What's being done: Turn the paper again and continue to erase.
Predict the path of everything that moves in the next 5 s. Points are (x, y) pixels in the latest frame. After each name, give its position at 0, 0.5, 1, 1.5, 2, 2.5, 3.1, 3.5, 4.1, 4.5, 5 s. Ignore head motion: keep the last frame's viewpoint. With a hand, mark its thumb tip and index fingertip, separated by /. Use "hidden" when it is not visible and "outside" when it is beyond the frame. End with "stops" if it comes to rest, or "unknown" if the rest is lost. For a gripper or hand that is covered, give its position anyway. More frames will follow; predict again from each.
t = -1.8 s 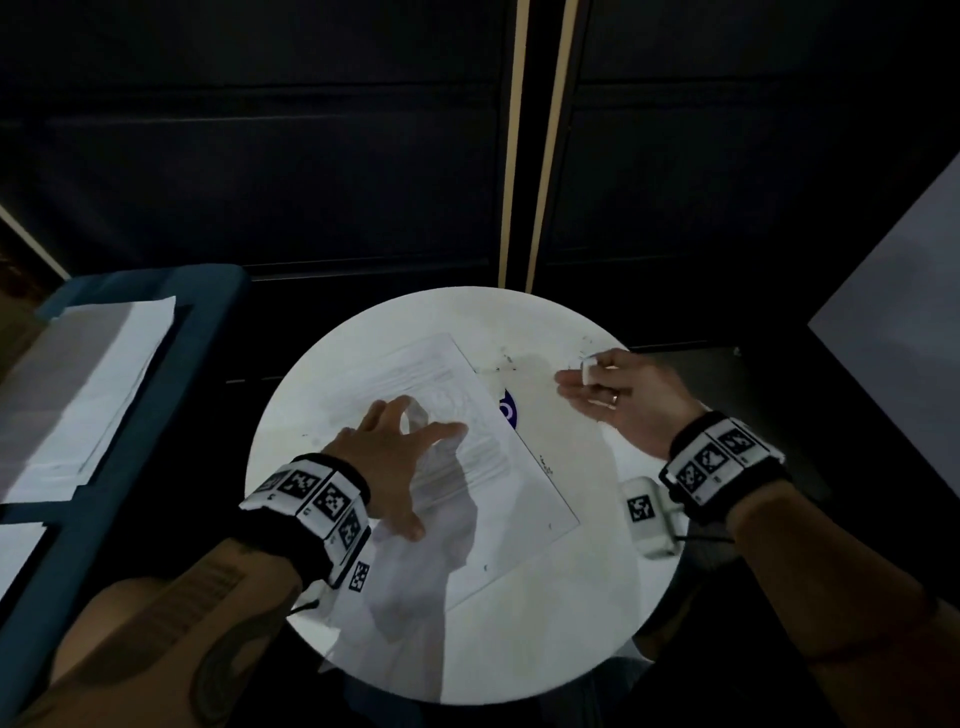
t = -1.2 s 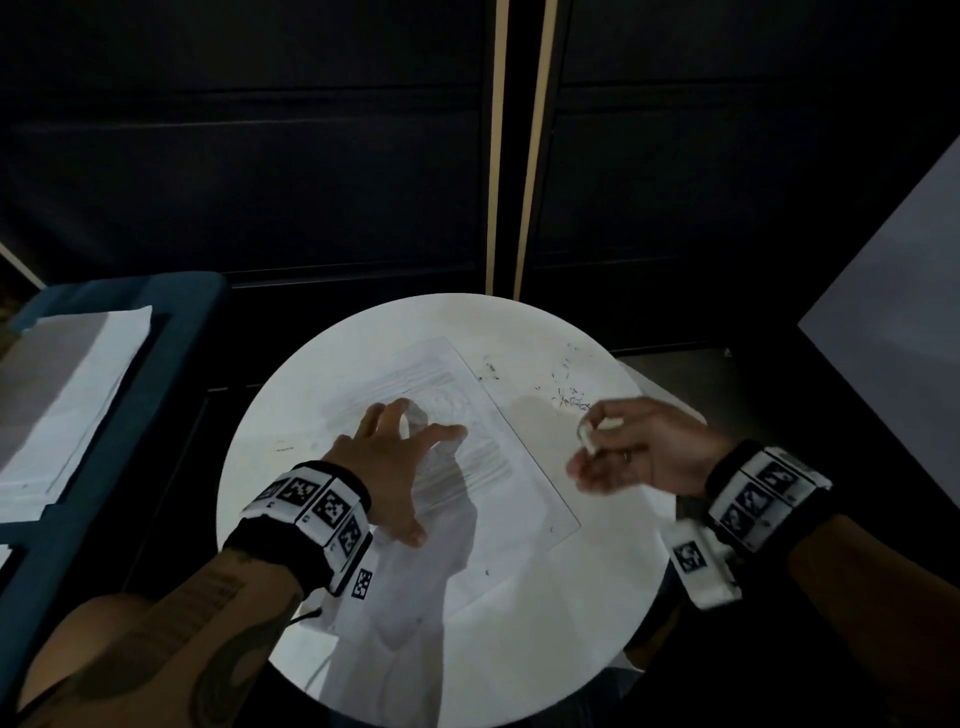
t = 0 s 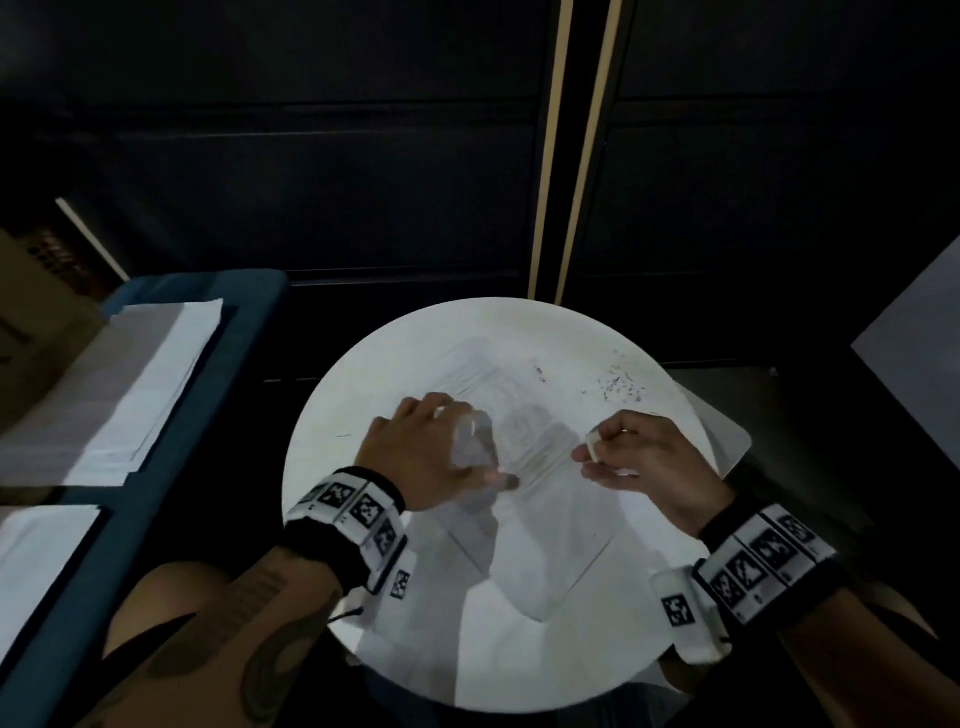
left hand: (514, 480)/(474, 404) (503, 541)/(481, 427) (524, 554)/(515, 430) (526, 557)/(525, 432) (527, 556)/(524, 432) (525, 557)/(523, 431) (534, 542)/(520, 433) (529, 563)/(518, 436) stops
right hand: (594, 449)/(595, 450) (573, 475)/(578, 474) (560, 488)/(568, 490) (555, 479)/(563, 484) (539, 491)/(546, 494) (513, 522)/(526, 523) (551, 465)/(561, 470) (532, 484)/(542, 496) (525, 478)/(535, 491) (518, 486)/(530, 495) (527, 466)/(537, 475)

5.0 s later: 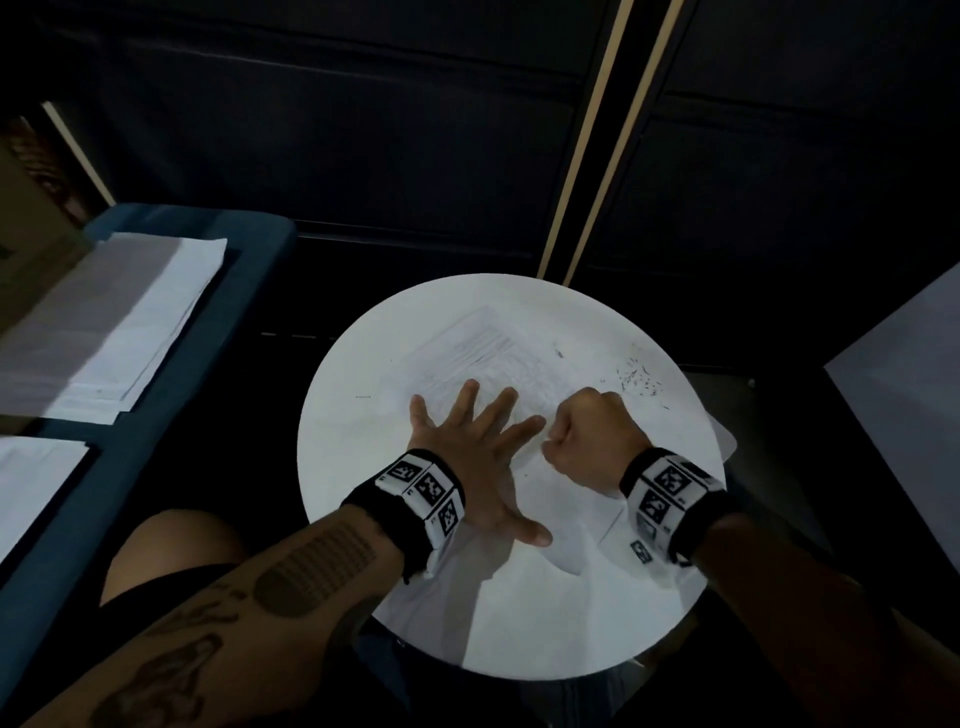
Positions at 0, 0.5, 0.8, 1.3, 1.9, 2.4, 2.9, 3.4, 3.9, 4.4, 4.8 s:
left hand: (550, 539)/(538, 417) (549, 540)/(535, 417) (551, 540)/(536, 417) (548, 540)/(534, 418) (548, 541)/(537, 416) (549, 539)/(539, 416) (545, 535)/(531, 423) (558, 530)/(561, 422) stops
right hand: (550, 447)/(561, 457) (537, 460)/(550, 471) (540, 449)/(549, 458) (521, 487)/(531, 497) (536, 476)/(549, 490) (557, 445)/(568, 452) (579, 446)/(587, 446) (570, 455)/(581, 463) (574, 450)/(592, 462) (559, 468)/(571, 477) (569, 445)/(588, 455)

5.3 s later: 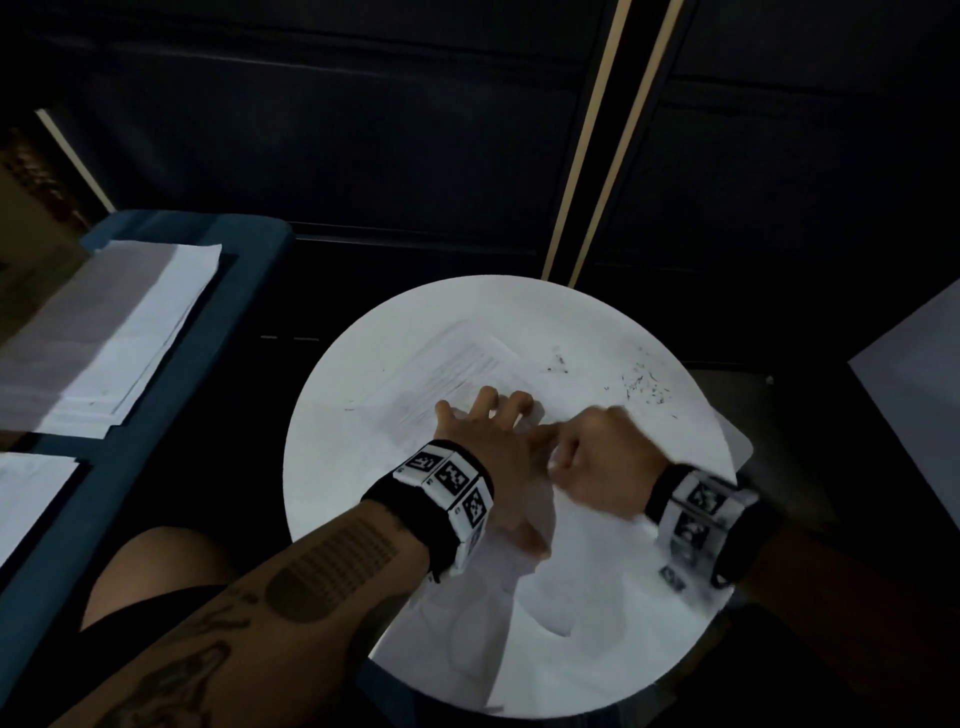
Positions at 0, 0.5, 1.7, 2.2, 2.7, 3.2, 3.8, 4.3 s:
white paper sheet with pencil drawing: (510, 461) (512, 460) (516, 457) (516, 457) (477, 443) (473, 430) stops
small white eraser: hidden hidden hidden (570, 495) (560, 467) hidden hidden hidden
left hand: (545, 551)/(561, 431) (545, 553)/(567, 428) (469, 443)/(467, 480) (414, 383)/(489, 416) (515, 497)/(489, 465) (513, 517)/(514, 429) (520, 516)/(519, 424) (519, 515)/(518, 432)
right hand: (560, 473)/(577, 484) (578, 433)/(599, 441) (591, 474)/(599, 486) (572, 484)/(575, 500) (560, 464)/(570, 477) (534, 456)/(549, 463) (528, 454)/(545, 463) (510, 476)/(526, 484)

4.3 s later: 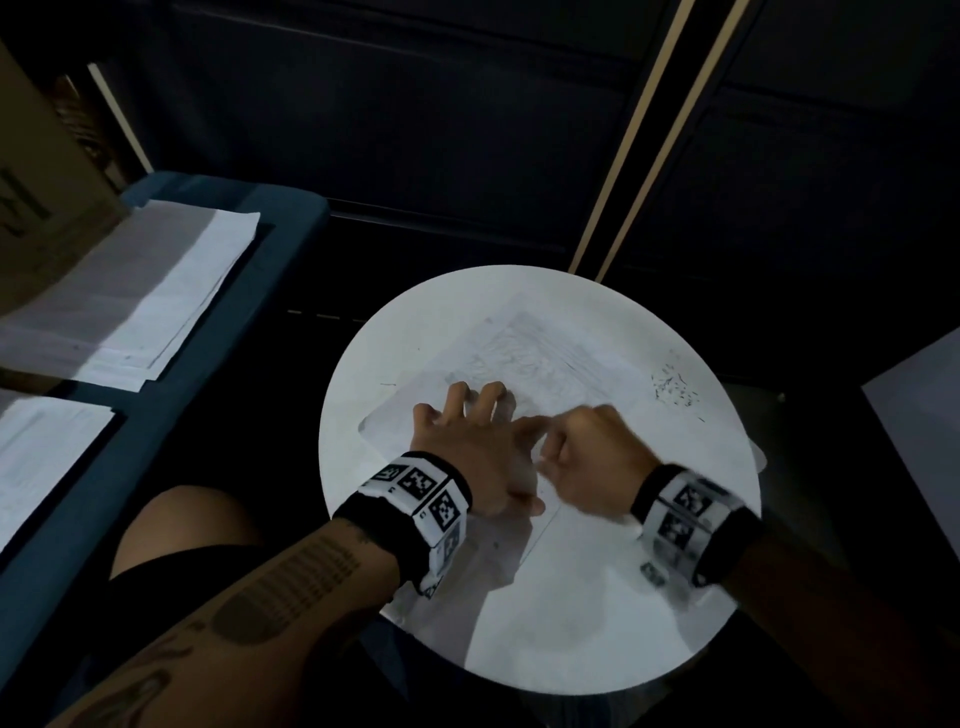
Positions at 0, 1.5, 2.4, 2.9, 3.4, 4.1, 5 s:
left hand: (546, 500)/(549, 421) (513, 541)/(553, 490) (498, 551)/(526, 520) (501, 551)/(531, 513) (496, 558)/(521, 527) (497, 561)/(524, 530) (509, 545)/(546, 497)
right hand: (540, 462)/(557, 470) (549, 428)/(566, 435) (525, 445)/(538, 452) (527, 419)/(539, 426) (528, 411)/(540, 419) (522, 433)/(534, 441) (505, 434)/(515, 441)

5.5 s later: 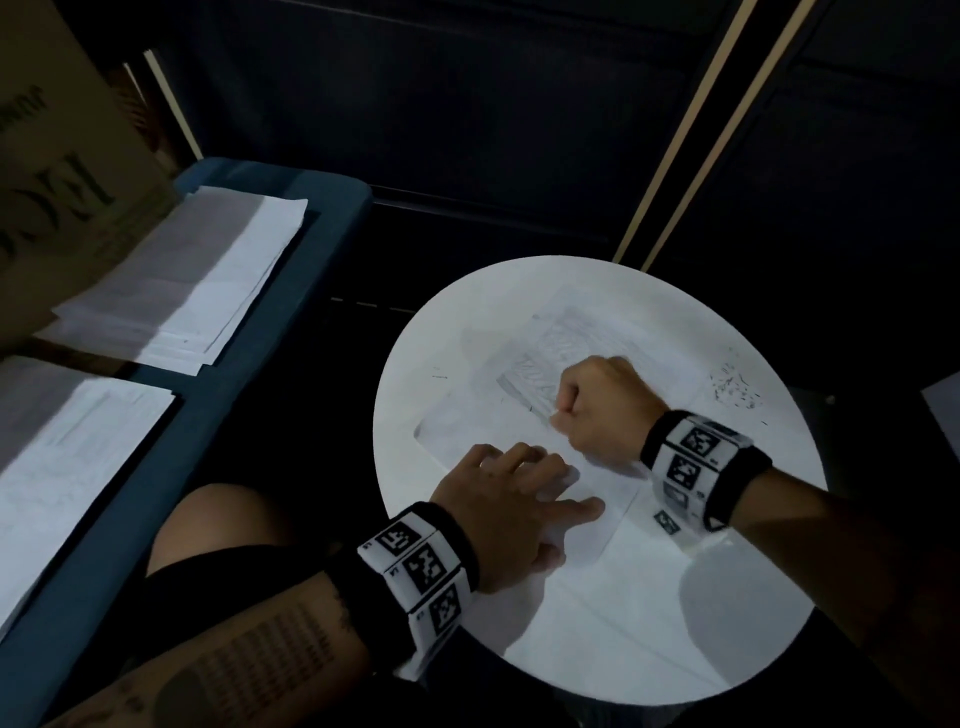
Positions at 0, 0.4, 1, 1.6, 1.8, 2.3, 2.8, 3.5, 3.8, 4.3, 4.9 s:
white paper sheet with pencil drawing: (562, 414) (560, 413) (559, 412) (560, 417) (551, 414) (585, 432) (587, 436) (563, 446) (540, 467) stops
left hand: (562, 543)/(601, 494) (568, 543)/(608, 492) (557, 558)/(573, 533) (568, 551)/(605, 496) (599, 503)/(617, 476) (512, 434)/(532, 439) (564, 506)/(562, 454) (611, 543)/(645, 441) (616, 528)/(637, 428) stops
right hand: (555, 417)/(568, 421) (553, 407)/(567, 415) (542, 399)/(556, 403) (560, 369)/(571, 377) (603, 393)/(617, 399) (649, 453)/(666, 458) (668, 482)/(675, 486) (669, 480)/(662, 475) (648, 467)/(659, 483) (635, 461)/(636, 470) (642, 449)/(647, 459)

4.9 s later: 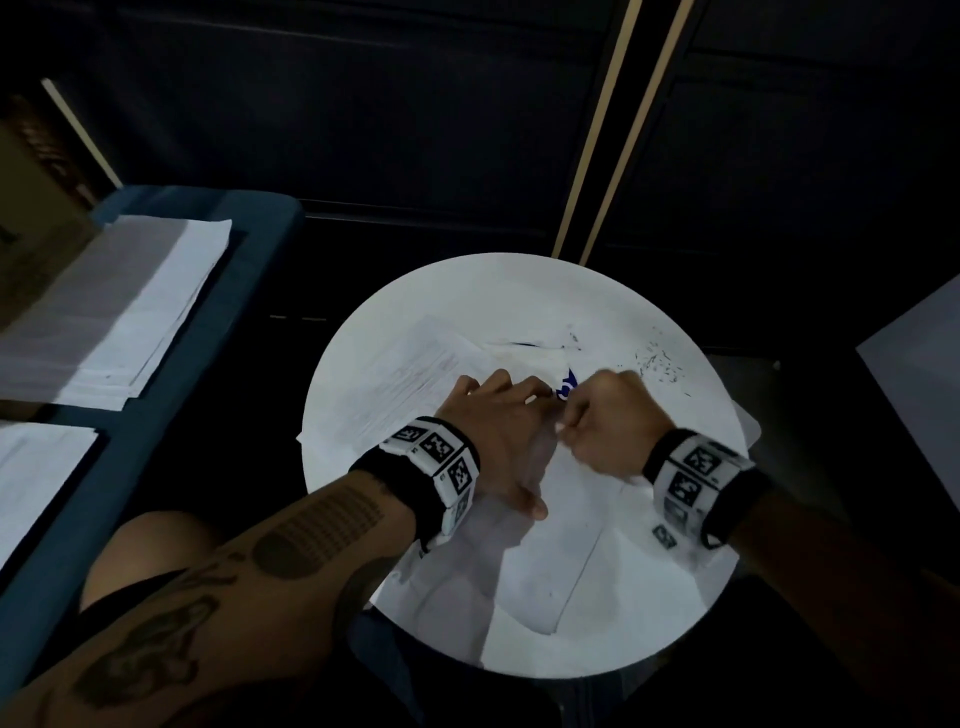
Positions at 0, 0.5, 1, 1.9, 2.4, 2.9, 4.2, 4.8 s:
white paper sheet with pencil drawing: (468, 458) (468, 458) (469, 457) (489, 419) (485, 423) (481, 421) (495, 425) (522, 419)
left hand: (546, 514)/(559, 417) (544, 512)/(556, 417) (546, 518)/(555, 417) (516, 444)/(533, 401) (482, 562)/(513, 526) (473, 568)/(510, 546) (489, 503)/(482, 483) (482, 547)/(459, 422)
right hand: (569, 433)/(573, 442) (554, 458)/(561, 469) (571, 440)/(589, 455) (592, 449)/(601, 450) (520, 473)/(532, 483) (558, 400)/(564, 415) (569, 435)/(578, 439) (469, 457)/(480, 478)

